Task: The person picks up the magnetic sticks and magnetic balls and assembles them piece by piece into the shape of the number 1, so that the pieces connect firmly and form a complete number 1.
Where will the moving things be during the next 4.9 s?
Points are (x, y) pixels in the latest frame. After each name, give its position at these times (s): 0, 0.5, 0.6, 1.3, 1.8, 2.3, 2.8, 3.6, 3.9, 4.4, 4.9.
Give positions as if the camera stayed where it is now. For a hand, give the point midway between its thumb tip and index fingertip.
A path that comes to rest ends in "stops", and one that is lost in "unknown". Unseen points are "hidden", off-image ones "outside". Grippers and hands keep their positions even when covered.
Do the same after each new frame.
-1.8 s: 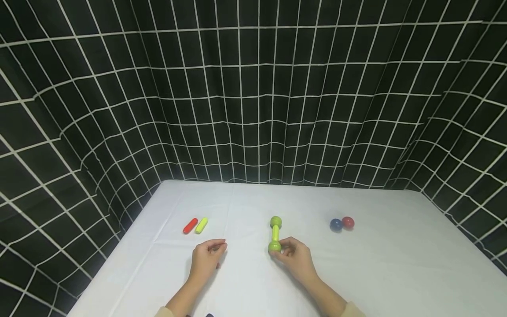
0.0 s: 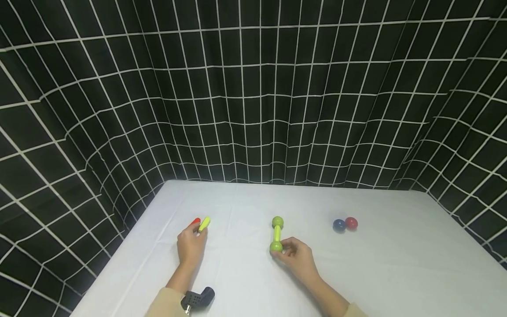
yellow-green magnetic stick: (204, 225) (206, 224) (206, 224) (210, 227) (231, 231) (239, 234) (253, 244) (267, 254) (268, 254) (270, 254) (275, 255)
left hand: (207, 226) (209, 224) (210, 224) (214, 228) (236, 232) (244, 237) (257, 244) (273, 254) (274, 255) (276, 254) (281, 255)

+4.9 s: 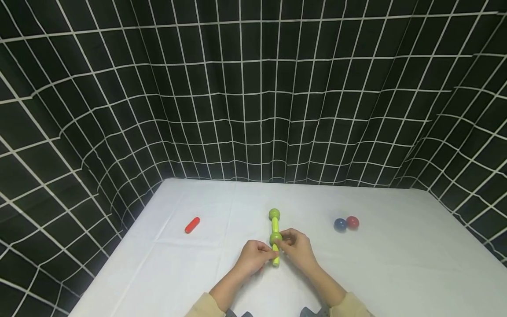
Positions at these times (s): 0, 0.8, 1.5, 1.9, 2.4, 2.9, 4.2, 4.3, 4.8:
right hand: (282, 238) (282, 239) (283, 238) (293, 240) (315, 241) (327, 240) (365, 232) (365, 230) (363, 225)

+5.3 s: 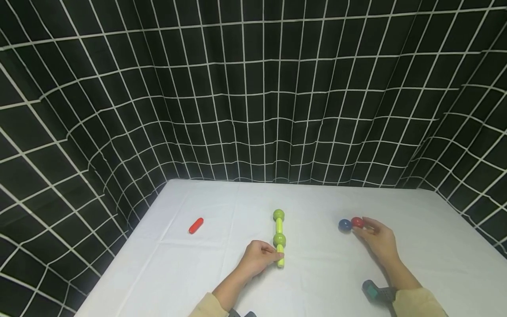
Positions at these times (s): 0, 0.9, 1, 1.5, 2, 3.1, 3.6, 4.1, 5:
red magnetic ball: (357, 223) (358, 224) (358, 224) (363, 229) (362, 233) (350, 250) (334, 254) (324, 259) (299, 272)
right hand: (365, 222) (364, 224) (365, 224) (369, 228) (369, 232) (352, 248) (336, 254) (329, 260) (302, 273)

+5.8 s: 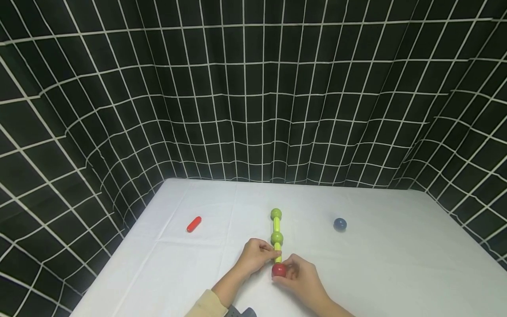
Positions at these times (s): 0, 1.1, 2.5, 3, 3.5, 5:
left hand: (283, 254) (283, 253) (274, 253) (264, 253) (245, 248) (187, 232)

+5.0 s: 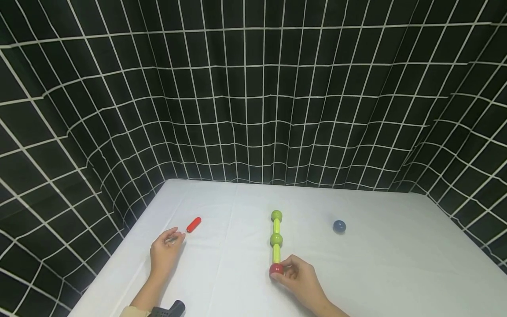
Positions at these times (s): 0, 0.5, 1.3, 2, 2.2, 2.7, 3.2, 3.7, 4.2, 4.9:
red magnetic stick: (194, 225) (194, 225) (194, 224) (193, 223) (191, 223) (191, 220) (201, 228) (206, 233) (215, 233) (228, 246)
left hand: (186, 232) (190, 232) (197, 225) (196, 224) (196, 224) (193, 221) (203, 229) (211, 237) (218, 238) (233, 248)
right hand: (280, 272) (279, 271) (279, 271) (279, 271) (280, 272) (280, 272) (279, 271) (279, 271) (280, 268) (280, 261)

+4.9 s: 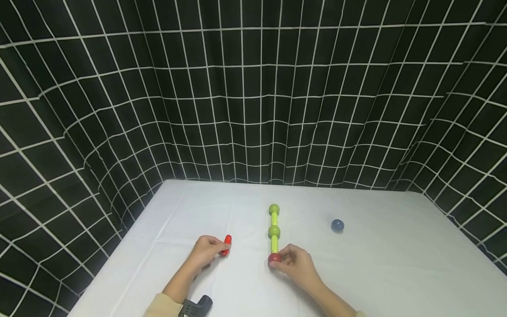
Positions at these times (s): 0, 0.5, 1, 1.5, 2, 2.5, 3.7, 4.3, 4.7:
red magnetic stick: (227, 246) (236, 251) (248, 258) (255, 261) (262, 267) (265, 267) (268, 267) stops
left hand: (232, 248) (241, 253) (254, 260) (263, 264) (268, 270) (272, 271) (274, 271) (277, 273) (279, 273)

